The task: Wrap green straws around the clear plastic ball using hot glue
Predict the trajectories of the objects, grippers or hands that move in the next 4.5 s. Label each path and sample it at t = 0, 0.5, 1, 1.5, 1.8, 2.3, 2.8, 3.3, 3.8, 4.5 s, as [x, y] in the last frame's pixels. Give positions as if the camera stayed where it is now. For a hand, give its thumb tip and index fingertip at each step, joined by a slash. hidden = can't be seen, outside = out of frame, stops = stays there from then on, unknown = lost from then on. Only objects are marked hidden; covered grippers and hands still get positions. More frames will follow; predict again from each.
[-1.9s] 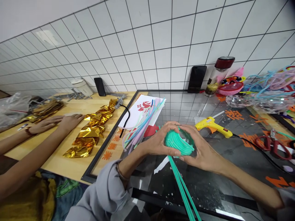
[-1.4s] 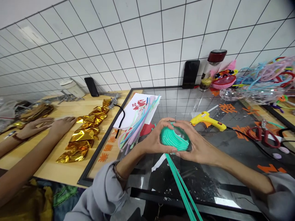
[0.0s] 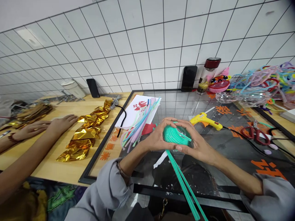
right hand: [175, 146]/[174, 125] [183, 136]/[179, 134] [176, 142]/[176, 125] [174, 142]/[175, 127] [174, 142]/[176, 127] [174, 142]/[175, 127] [175, 142]/[175, 125] [178, 142]/[179, 125] [177, 143]/[178, 125] [188, 137]/[183, 137]

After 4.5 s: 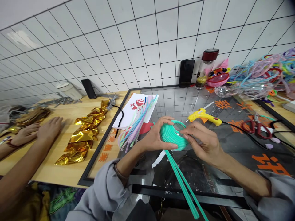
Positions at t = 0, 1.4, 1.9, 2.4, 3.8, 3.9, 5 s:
right hand: [186, 135]/[179, 135] [186, 137]/[177, 137] [183, 140]/[178, 137] [183, 139]/[180, 141] [187, 140]/[180, 141] [187, 140]/[179, 141] [184, 141]/[181, 141]

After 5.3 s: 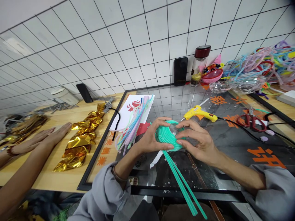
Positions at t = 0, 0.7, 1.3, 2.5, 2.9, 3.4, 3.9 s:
left hand: [173, 151]/[170, 128] [173, 152]/[169, 126] [173, 151]/[169, 126] [174, 148]/[172, 132] [173, 147]/[171, 132] [173, 146]/[170, 132] [170, 144]/[168, 131]
right hand: [179, 139]/[177, 140] [177, 140]/[174, 132] [177, 139]/[174, 132] [177, 139]/[174, 130] [177, 138]/[174, 131] [176, 139]/[174, 127] [178, 137]/[178, 136]

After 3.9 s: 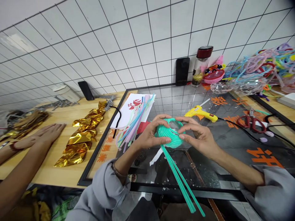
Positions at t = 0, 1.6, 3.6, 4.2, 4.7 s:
clear plastic ball wrapped in green straws: [171, 133] [169, 132] [166, 133] [165, 130] [164, 128]
left hand: [170, 143]/[169, 129] [170, 140]/[168, 131] [163, 131]/[161, 122] [162, 127]/[160, 120] [160, 122]/[160, 118]
right hand: [179, 136]/[178, 135] [177, 137]/[176, 123] unknown

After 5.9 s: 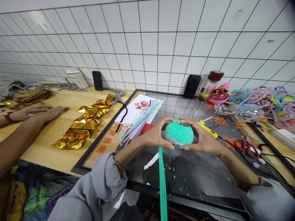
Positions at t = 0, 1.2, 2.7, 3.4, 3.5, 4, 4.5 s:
left hand: [174, 151]/[174, 121] [174, 156]/[179, 132] [176, 146]/[173, 122] [175, 150]/[181, 131] [175, 150]/[181, 132] [174, 150]/[181, 131] [176, 150]/[179, 131]
right hand: [182, 149]/[180, 123] [180, 152]/[182, 122] [181, 144]/[181, 121] [184, 143]/[184, 136] [185, 141]/[183, 139] [186, 140]/[182, 139] [188, 139]/[182, 138]

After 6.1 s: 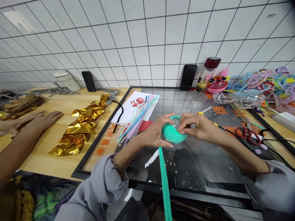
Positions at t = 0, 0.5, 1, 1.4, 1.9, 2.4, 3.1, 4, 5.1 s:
yellow hot glue gun: [201, 114] [201, 114] [201, 114] [201, 114] [201, 114] [201, 118] [206, 107] [200, 113] [200, 112]
left hand: [174, 150]/[174, 126] [175, 132]/[171, 124] [178, 141]/[171, 123] [177, 142]/[168, 121] [178, 149]/[170, 118] [176, 140]/[170, 117] [175, 136]/[167, 116] [177, 142]/[171, 118] [176, 142]/[171, 118]
right hand: [179, 131]/[178, 134] [178, 130]/[177, 133] [177, 131]/[176, 129] [179, 127]/[177, 119] [177, 131]/[172, 117] [205, 112]/[206, 114] [201, 114]/[208, 113] [195, 120]/[202, 118] [196, 120]/[203, 120]

